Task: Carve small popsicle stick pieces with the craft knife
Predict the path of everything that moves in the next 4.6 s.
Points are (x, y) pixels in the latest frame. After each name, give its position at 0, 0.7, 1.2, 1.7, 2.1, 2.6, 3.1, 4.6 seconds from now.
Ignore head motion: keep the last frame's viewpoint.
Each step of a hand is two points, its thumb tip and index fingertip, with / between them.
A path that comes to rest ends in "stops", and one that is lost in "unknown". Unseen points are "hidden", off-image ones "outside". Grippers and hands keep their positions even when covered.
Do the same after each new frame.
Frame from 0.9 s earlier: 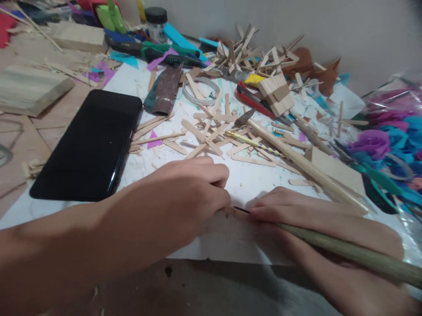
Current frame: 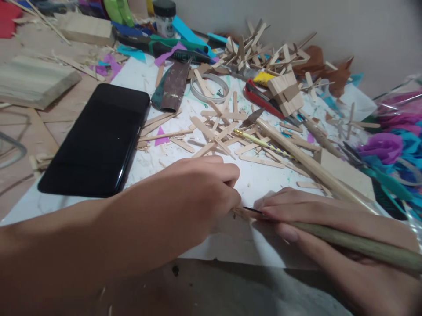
wooden-handled craft knife: (340, 240) (326, 252) (327, 264) (327, 277) (380, 230) (366, 213) (349, 209) (341, 194)
left hand: (220, 199)/(210, 221) (219, 204)/(211, 219) (220, 200)/(215, 220) (220, 202)/(216, 222) (221, 202)/(224, 224) (225, 204)/(229, 225) (221, 206)/(224, 227) (214, 204)/(223, 220)

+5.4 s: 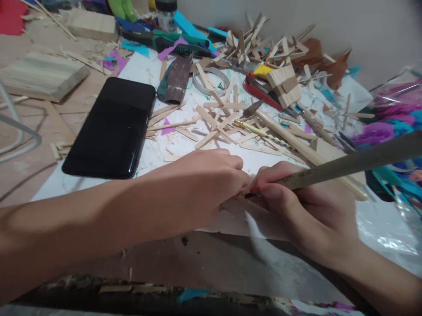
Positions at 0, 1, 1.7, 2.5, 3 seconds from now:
wooden-handled craft knife: (333, 169) (327, 184) (325, 162) (328, 184) (305, 160)
right hand: (256, 181)/(255, 200) (249, 191)/(246, 204) (258, 176)/(257, 198) (245, 191)/(242, 203) (254, 177)/(252, 203)

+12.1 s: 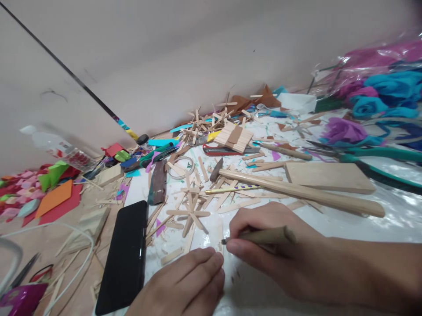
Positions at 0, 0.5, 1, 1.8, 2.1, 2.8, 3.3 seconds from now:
wooden-handled craft knife: (257, 237) (295, 233) (285, 225) (247, 240) (252, 240) (255, 245) (255, 245)
small notched popsicle stick: (220, 241) (220, 243) (224, 245) (236, 279) (232, 278) stops
left hand: (213, 292)/(224, 281) (238, 281)/(229, 253) (207, 274)/(216, 286) (216, 273)/(226, 287) (208, 271)/(222, 293) (204, 268)/(223, 291) (203, 270)/(223, 289)
right hand: (228, 244)/(238, 254) (246, 216)/(274, 233) (251, 218)/(272, 234) (223, 249)/(241, 265) (229, 255)/(244, 272) (227, 269)/(238, 279) (225, 269)/(239, 277)

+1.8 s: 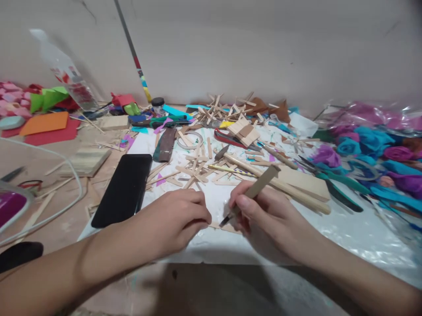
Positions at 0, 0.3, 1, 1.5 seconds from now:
left hand: (206, 220)/(210, 232) (200, 218)/(207, 233) (197, 215)/(210, 232) (196, 217)/(209, 232)
right hand: (233, 194)/(234, 214) (230, 203)/(232, 220) (226, 211)/(226, 223) (225, 210)/(227, 223)

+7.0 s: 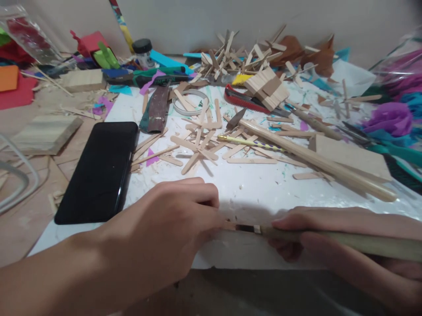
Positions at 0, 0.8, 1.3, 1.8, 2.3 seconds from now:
wooden-handled craft knife: hidden (335, 244) (343, 234) (331, 240) (356, 222)
small notched popsicle stick: (232, 226) (232, 227) (237, 228) (233, 227) (242, 225)
left hand: (212, 216)/(217, 248) (209, 215)/(225, 236) (213, 215)/(222, 239) (214, 215)/(224, 234) (212, 208)/(221, 227)

